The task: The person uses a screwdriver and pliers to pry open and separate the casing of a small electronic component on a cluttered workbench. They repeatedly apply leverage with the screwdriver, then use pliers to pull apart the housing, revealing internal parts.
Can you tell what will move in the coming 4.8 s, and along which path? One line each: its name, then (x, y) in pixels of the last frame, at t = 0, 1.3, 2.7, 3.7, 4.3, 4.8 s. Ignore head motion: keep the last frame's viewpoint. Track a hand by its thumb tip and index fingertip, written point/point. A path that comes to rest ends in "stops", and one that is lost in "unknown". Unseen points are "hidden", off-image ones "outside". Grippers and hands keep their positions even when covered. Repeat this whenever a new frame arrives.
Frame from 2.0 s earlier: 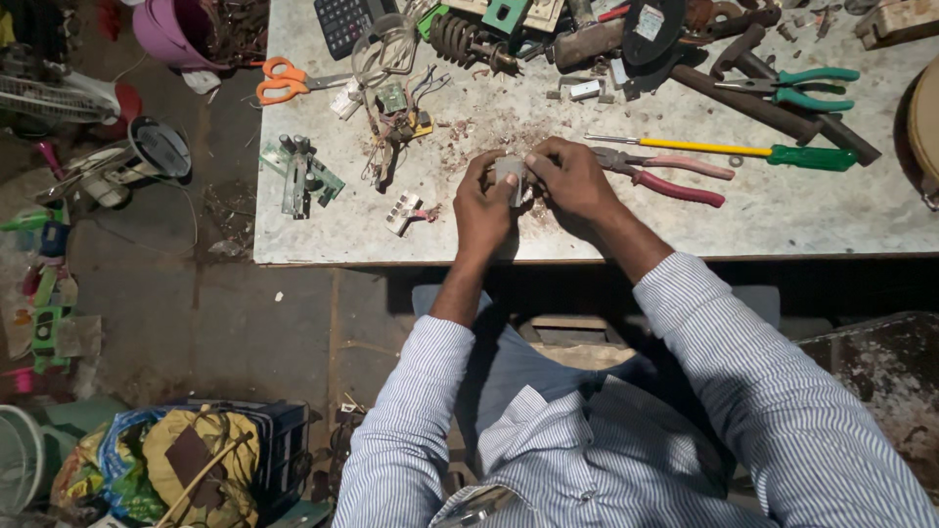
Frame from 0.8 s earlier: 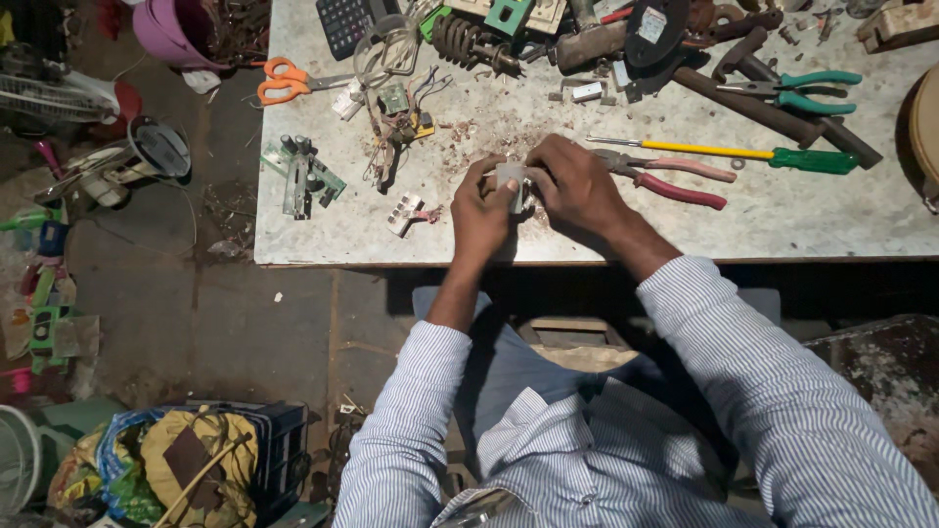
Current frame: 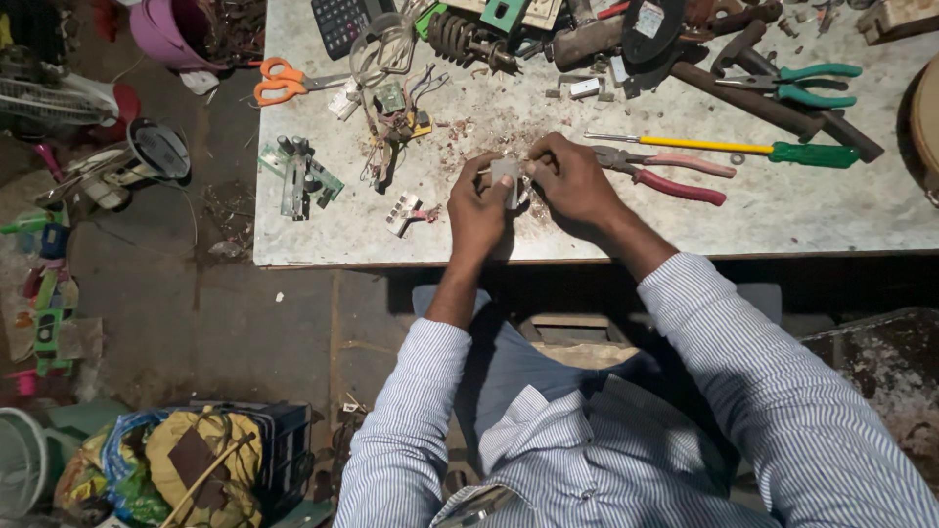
small grey-white electrical component: (506, 179) (513, 211) (509, 221) (501, 213) (489, 189) (495, 187)
long yellow screwdriver with green handle: (723, 147) (723, 147) (723, 147) (708, 144) (659, 211) (634, 252)
left hand: (507, 180)/(499, 158) (506, 199)/(508, 189) (504, 209)/(503, 191) (528, 241)/(488, 173) (515, 209)/(487, 155) (511, 206)/(486, 160)
right hand: (529, 167)/(535, 156) (539, 224)/(538, 211) (575, 202)/(575, 194) (774, 175)/(792, 167) (720, 249)/(712, 225) (696, 292)/(685, 263)

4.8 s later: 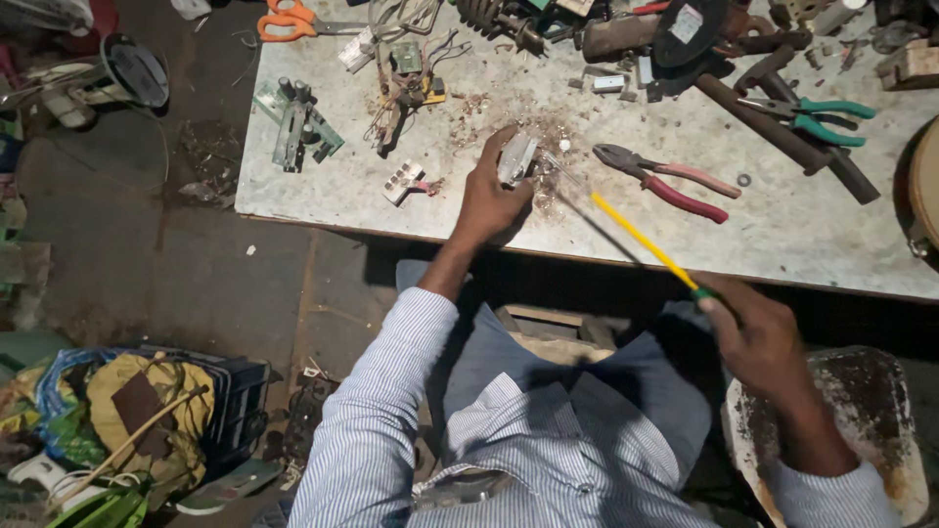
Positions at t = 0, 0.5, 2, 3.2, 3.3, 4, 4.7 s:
long yellow screwdriver with green handle: (654, 251) (624, 265) (633, 271) (641, 263) (639, 265) (640, 252) (649, 233)
left hand: (529, 182)/(512, 128) (531, 184)/(512, 124) (512, 156)/(510, 138) (510, 155)/(511, 136) (510, 154)/(512, 137) (508, 145)/(514, 139) (507, 144)/(516, 137)
right hand: (703, 300)/(698, 270) (684, 317)/(675, 287) (693, 306)/(669, 303) (690, 314)/(696, 280) (691, 315)/(698, 279) (707, 296)/(701, 261) (710, 272)/(713, 249)

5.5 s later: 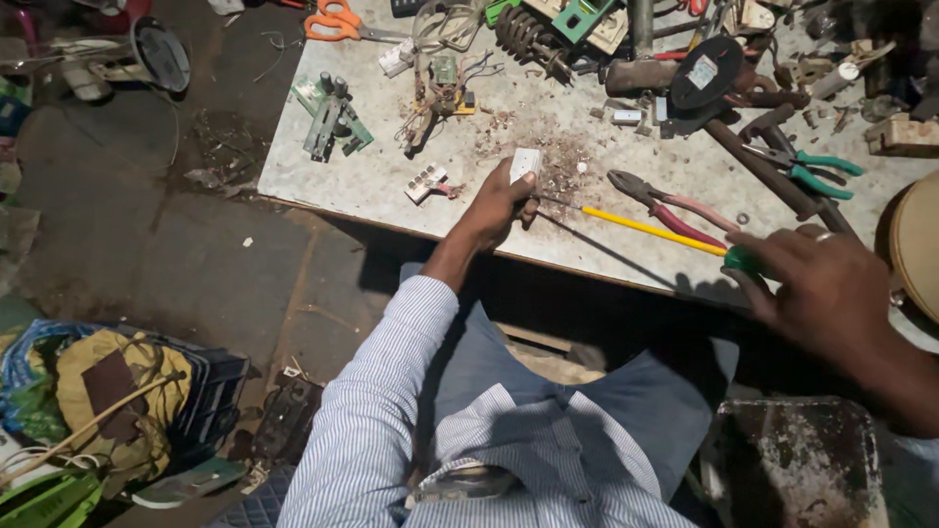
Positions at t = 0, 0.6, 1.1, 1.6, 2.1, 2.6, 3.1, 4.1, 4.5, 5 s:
small grey-white electrical component: (525, 170) (530, 167) (531, 168) (534, 166) (532, 162) (534, 161) (532, 157) stops
long yellow screwdriver with green handle: (671, 236) (687, 197) (691, 189) (687, 171) (705, 156) (707, 162) (705, 157) (707, 153) (712, 158) (717, 160)
left hand: (535, 176)/(537, 168) (531, 175)/(541, 162) (536, 172)/(543, 165) (538, 166)/(543, 167) (537, 164)/(540, 165) (539, 162)/(541, 165) (535, 158)/(541, 161) (536, 156)/(540, 156) (539, 158)/(544, 155) (540, 158)/(541, 143)
right hand: (739, 277)/(741, 242) (777, 224)/(779, 194) (780, 219)/(778, 190) (766, 174)/(782, 149) (739, 164)/(729, 117) (734, 177)/(719, 165) (703, 190)/(712, 158) (683, 183)/(678, 159) (679, 174)/(675, 164) (664, 187)/(673, 177)

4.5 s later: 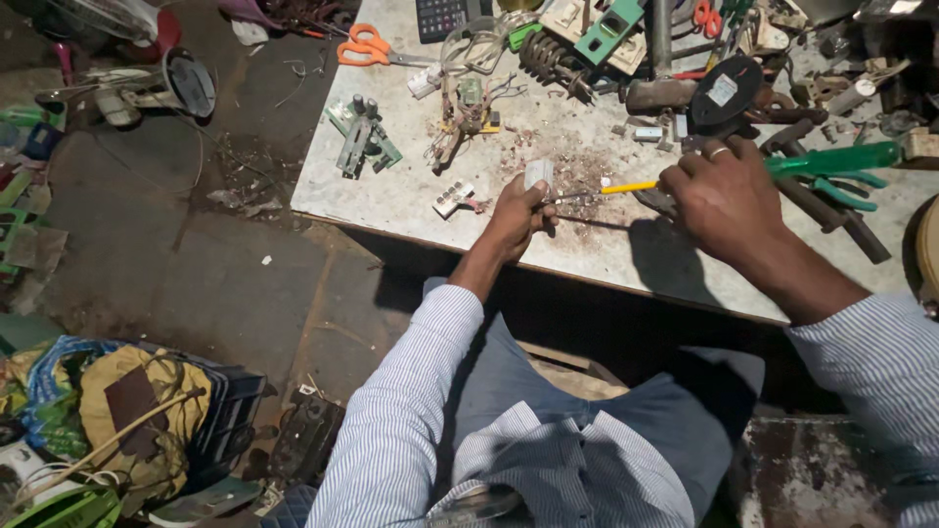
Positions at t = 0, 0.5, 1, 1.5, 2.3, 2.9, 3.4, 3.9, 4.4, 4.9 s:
small grey-white electrical component: (538, 179) (540, 177) (537, 177) (541, 183) (528, 178) (525, 184) (522, 183) (521, 190) (513, 182) (514, 173)
long yellow screwdriver with green handle: (710, 177) (715, 180) (709, 185) (712, 212) (693, 218) (674, 240) (665, 257) (666, 254) (654, 263) (649, 277)
left hand: (545, 182)/(549, 179) (546, 182)/(546, 169) (544, 182)/(543, 168) (562, 198)/(549, 174) (541, 184)/(539, 172) (527, 175)/(535, 178) (521, 176)/(531, 178) (519, 183)/(527, 191) (516, 176)/(524, 178) (517, 167)/(529, 165)
right hand: (680, 194)/(675, 184) (667, 206)/(674, 197) (663, 201)/(665, 195) (667, 224)/(667, 214) (781, 227)/(769, 230) (751, 273)/(745, 249) (730, 272)/(730, 295) (741, 292)/(730, 257) (724, 310)/(719, 290) (718, 298)/(693, 309)

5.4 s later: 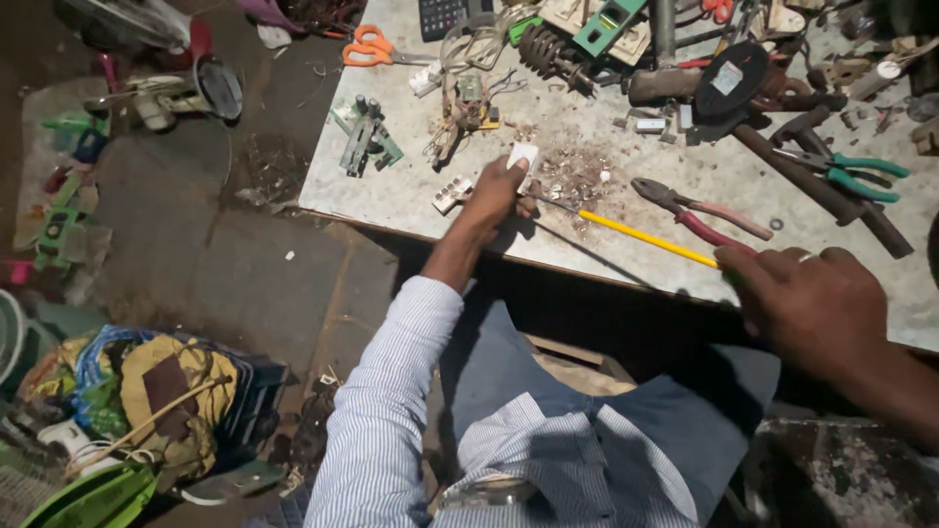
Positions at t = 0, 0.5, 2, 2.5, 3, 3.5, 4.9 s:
small grey-white electrical component: (522, 166) (513, 164) (516, 149) (511, 150) (522, 148) (516, 148) (511, 149)
long yellow screwdriver with green handle: (669, 246) (651, 254) (640, 269) (640, 283) (650, 278) (665, 260) (653, 266)
left hand: (527, 155)/(537, 162) (520, 155)/(528, 161) (516, 150)/(522, 146) (512, 148)/(526, 147) (523, 146)/(523, 133) (517, 142)/(528, 147) (518, 139)/(524, 137)
right hand: (739, 282)/(750, 248) (714, 304)/(717, 273) (689, 318)/(684, 304) (710, 331)/(677, 323) (693, 331)/(687, 300) (738, 307)/(725, 287) (700, 330)/(703, 292)

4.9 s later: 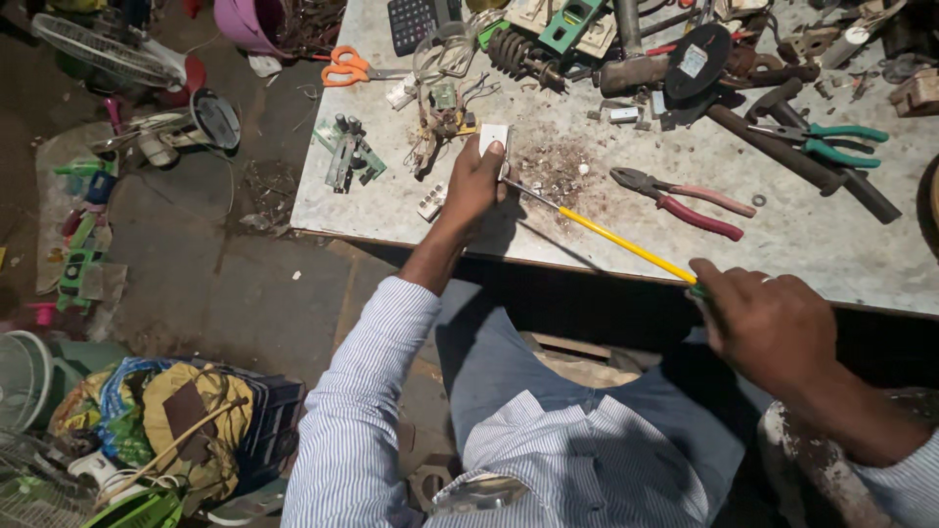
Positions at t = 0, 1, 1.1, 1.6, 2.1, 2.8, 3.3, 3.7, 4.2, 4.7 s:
small grey-white electrical component: (494, 148) (497, 145) (503, 144) (505, 147) (507, 147) (509, 168) (516, 168) (529, 162) (534, 153) (499, 181)
long yellow screwdriver with green handle: (641, 252) (645, 260) (648, 266) (655, 253) (655, 249) (675, 215) (661, 214) (654, 231) (680, 232) (687, 212)
left hand: (499, 138)/(507, 135) (499, 135)/(512, 134) (501, 134)/(515, 133) (504, 132)/(519, 134) (507, 136)/(520, 143) (503, 151)/(515, 154) (518, 160)/(527, 152) (534, 155)/(534, 151) (534, 147)/(540, 143) (503, 173)/(510, 178)
right hand: (692, 313)/(692, 274) (711, 304)/(699, 288) (711, 304)/(690, 310) (707, 303)/(712, 267) (716, 309)/(721, 275) (716, 259)/(737, 239) (704, 253)/(718, 231) (698, 272)/(713, 251) (720, 278)/(738, 260) (725, 257)/(742, 242)

